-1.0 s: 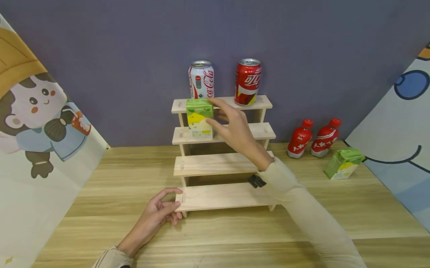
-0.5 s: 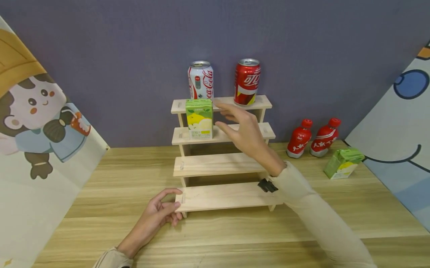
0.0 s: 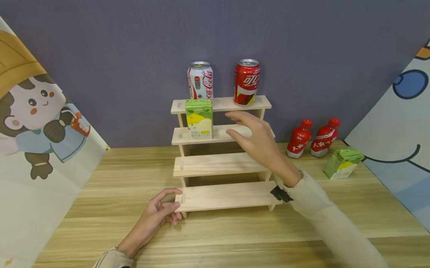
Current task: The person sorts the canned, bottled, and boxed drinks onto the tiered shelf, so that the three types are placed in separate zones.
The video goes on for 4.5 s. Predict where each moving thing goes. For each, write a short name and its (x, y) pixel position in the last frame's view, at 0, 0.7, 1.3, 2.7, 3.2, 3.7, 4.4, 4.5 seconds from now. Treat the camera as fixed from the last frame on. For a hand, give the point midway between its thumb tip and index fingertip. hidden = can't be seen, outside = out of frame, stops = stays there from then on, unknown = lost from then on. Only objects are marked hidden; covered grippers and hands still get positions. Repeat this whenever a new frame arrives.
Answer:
right hand: (228, 123) (250, 139) (276, 149) (331, 141) (349, 143) (349, 149) (348, 155) (349, 156)

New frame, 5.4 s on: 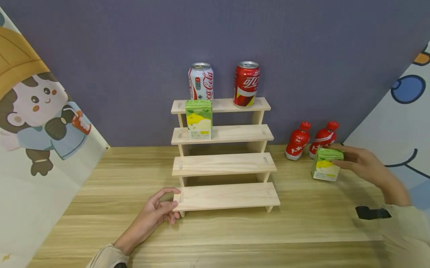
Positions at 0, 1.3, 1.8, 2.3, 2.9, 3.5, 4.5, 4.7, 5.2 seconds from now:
green and yellow juice carton: (327, 165) (299, 148) (292, 141) (292, 130) (283, 120) (258, 116) (245, 118) stops
right hand: (336, 155) (307, 142) (301, 135) (302, 124) (293, 113) (268, 106) (253, 105) (255, 106) (258, 108)

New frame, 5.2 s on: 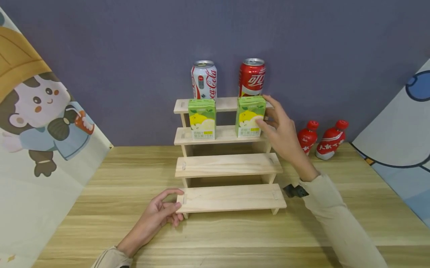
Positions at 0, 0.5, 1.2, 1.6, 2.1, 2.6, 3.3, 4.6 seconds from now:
small red drink bottle: (308, 138) (308, 138) (308, 138) (308, 138) (308, 138) (301, 142) stops
right hand: (263, 108) (270, 119) (283, 132) (300, 127) (313, 128) (312, 131) (312, 133) (311, 129)

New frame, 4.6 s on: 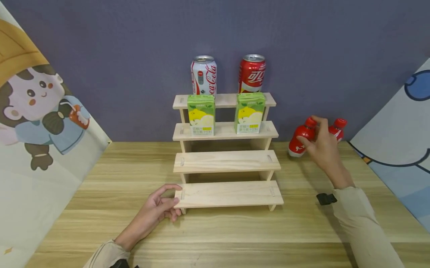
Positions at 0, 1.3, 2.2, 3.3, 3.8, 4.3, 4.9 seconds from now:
small red drink bottle: (302, 138) (300, 133) (274, 139) (216, 144) (202, 144) stops
right hand: (310, 127) (307, 124) (280, 130) (212, 136) (198, 136) (199, 131) (208, 135)

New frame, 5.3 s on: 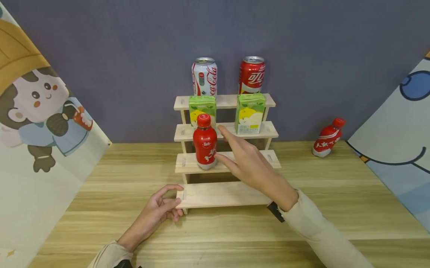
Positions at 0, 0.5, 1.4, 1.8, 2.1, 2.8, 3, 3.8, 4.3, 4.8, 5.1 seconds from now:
right hand: (218, 143) (232, 148) (281, 131) (298, 126) (308, 123) (327, 122) (331, 123) (336, 129) stops

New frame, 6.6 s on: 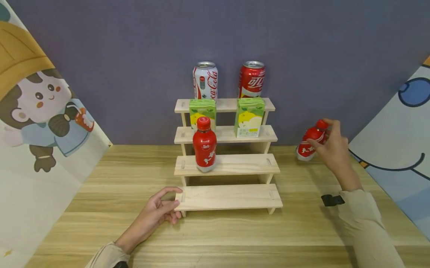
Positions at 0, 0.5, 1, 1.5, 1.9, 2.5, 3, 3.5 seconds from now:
small red drink bottle: (312, 141) (308, 137) (304, 135) (299, 135) (292, 137) (270, 144) (265, 143) (262, 142)
right hand: (321, 129) (318, 125) (314, 124) (308, 126) (300, 129) (277, 138) (273, 135) (271, 135)

